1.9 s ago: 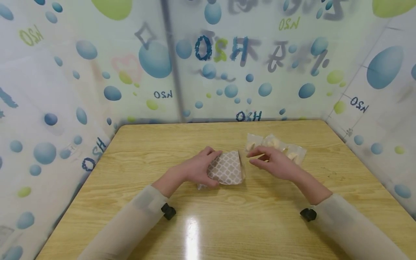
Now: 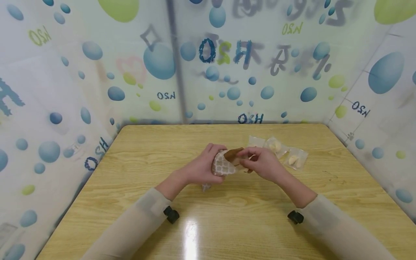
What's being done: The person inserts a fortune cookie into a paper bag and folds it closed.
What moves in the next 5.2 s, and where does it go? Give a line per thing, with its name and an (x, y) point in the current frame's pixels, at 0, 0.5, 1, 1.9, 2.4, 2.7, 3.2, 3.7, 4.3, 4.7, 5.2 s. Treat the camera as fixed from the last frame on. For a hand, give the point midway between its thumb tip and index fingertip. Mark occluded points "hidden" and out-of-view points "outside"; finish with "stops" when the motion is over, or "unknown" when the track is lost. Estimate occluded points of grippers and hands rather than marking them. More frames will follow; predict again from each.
wrapped fortune cookie: (296, 158) (296, 158) (296, 158) (296, 158) (296, 163) (296, 163) (283, 159) (259, 160) (246, 158) (242, 158) (242, 159)
left hand: (222, 164) (221, 166) (216, 165) (213, 163) (214, 164) stops
right hand: (235, 159) (236, 164) (238, 162) (293, 154) (291, 159) (291, 159) (281, 153) (259, 150) (246, 149) (242, 152) (240, 151)

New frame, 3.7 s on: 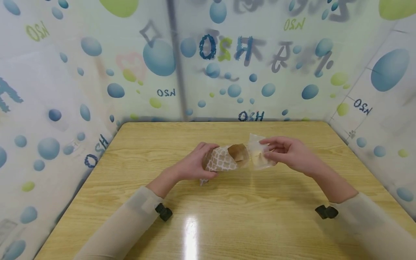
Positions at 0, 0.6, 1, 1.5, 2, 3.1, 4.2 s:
wrapped fortune cookie: (260, 158) (246, 156) (242, 156) (242, 157) (240, 155) stops
right hand: (259, 148) (246, 147) (242, 150) (241, 149) (241, 151) (254, 146) (271, 143)

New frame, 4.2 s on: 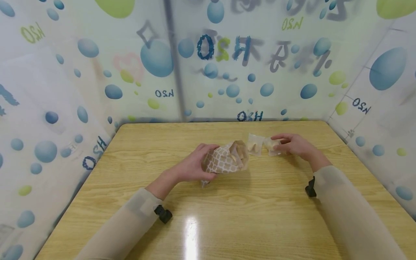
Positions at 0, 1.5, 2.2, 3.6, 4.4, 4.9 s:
wrapped fortune cookie: (273, 147) (260, 151) (246, 153) (241, 153) (239, 151) (238, 152)
right hand: (269, 143) (257, 145) (244, 148) (235, 153) (242, 148) (241, 147)

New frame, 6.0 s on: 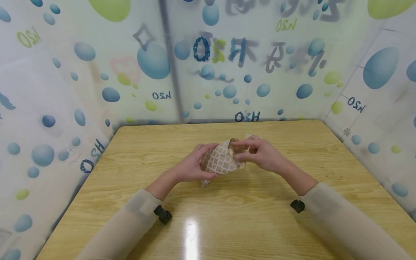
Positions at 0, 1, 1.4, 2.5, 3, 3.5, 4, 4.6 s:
wrapped fortune cookie: (250, 139) (250, 139) (250, 139) (255, 148) (260, 144) (248, 152) (239, 153) (239, 153)
right hand: (231, 152) (236, 146) (250, 140) (250, 146) (256, 140) (247, 146) (240, 146) (236, 145)

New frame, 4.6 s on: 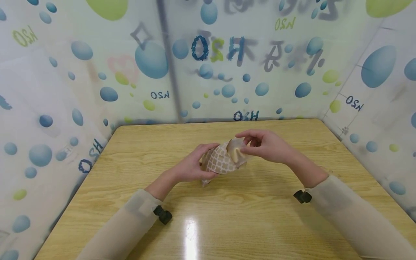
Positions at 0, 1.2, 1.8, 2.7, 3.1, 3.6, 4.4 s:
patterned brown paper bag: (221, 160) (220, 159) (220, 160) (219, 162) (219, 163) (219, 158) (229, 149)
wrapped fortune cookie: (237, 153) (233, 153) (230, 154) hidden hidden hidden (231, 142)
left hand: (215, 160) (215, 158) (214, 159) (214, 159) (215, 160) (212, 156) (215, 149)
right hand: (235, 145) (236, 145) (231, 148) (228, 152) (228, 154) (232, 143) (231, 144)

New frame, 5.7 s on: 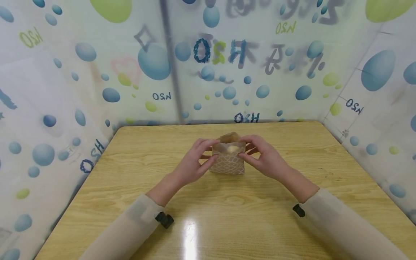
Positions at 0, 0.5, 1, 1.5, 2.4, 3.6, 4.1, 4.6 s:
patterned brown paper bag: (228, 156) (227, 157) (227, 159) (227, 160) (227, 161) (228, 170) stops

